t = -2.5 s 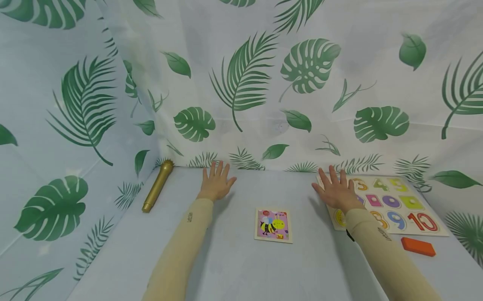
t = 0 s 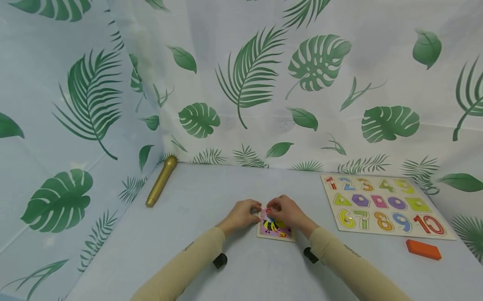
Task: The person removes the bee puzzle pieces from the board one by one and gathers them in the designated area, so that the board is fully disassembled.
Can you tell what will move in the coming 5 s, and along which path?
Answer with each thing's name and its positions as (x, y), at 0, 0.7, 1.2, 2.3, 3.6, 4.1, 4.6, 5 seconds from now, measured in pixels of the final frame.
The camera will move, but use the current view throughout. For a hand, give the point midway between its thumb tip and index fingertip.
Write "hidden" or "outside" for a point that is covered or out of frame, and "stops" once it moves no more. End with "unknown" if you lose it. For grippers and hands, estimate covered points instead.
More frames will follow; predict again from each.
pink jigsaw piece with red flower: (268, 212) (268, 211) (268, 211) (267, 210) (273, 209) (287, 201) (297, 197) (299, 196)
right hand: (275, 211) (276, 211) (275, 211) (274, 211) (283, 209) (296, 200) (306, 196) (308, 196)

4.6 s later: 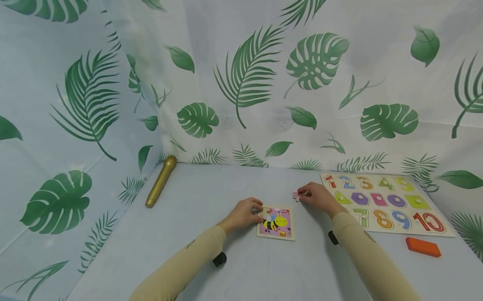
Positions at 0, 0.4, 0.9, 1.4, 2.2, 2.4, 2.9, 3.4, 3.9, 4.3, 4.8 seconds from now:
right hand: (306, 195) (308, 195) (308, 194) (307, 194) (306, 192) (299, 191) (278, 212) stops

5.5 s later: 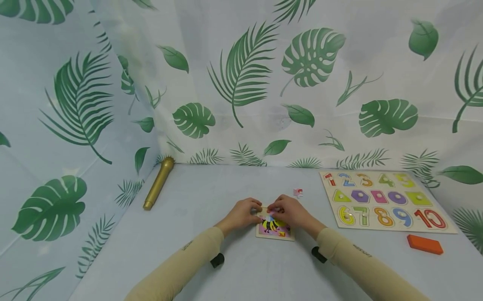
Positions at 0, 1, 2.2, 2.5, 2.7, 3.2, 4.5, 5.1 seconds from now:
pink jigsaw piece with blue wing tip: (274, 212) (274, 208) (309, 190) (311, 193) stops
right hand: (277, 212) (279, 210) (315, 190) (319, 192) stops

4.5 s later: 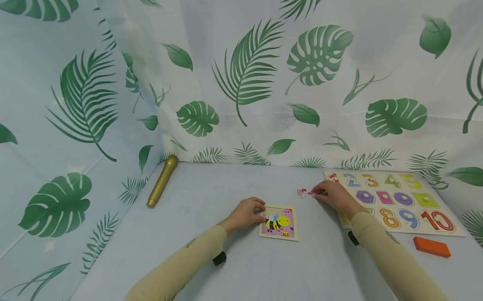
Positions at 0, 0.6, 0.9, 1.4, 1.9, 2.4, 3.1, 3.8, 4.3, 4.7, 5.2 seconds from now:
right hand: (321, 193) (321, 194) (321, 193) (321, 193) (320, 193) (318, 193) (315, 192) (290, 214) stops

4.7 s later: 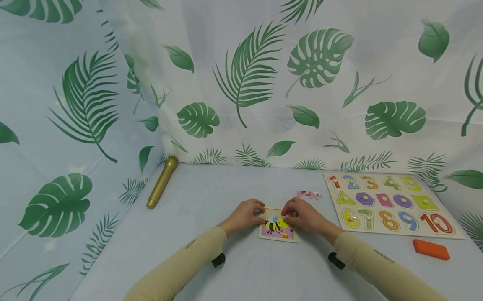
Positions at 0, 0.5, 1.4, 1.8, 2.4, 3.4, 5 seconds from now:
pink corner jigsaw piece: (287, 215) (287, 215) (289, 214) (289, 213) (289, 212) (311, 197) (324, 197)
right hand: (291, 217) (290, 216) (292, 216) (293, 216) (293, 213) (318, 199) (329, 197)

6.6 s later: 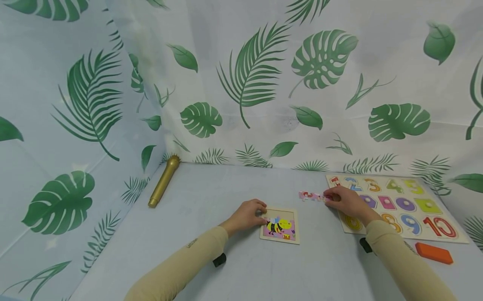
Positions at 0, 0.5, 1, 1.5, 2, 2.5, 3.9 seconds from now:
right hand: (331, 198) (316, 194) (290, 210) (279, 218) (278, 219) stops

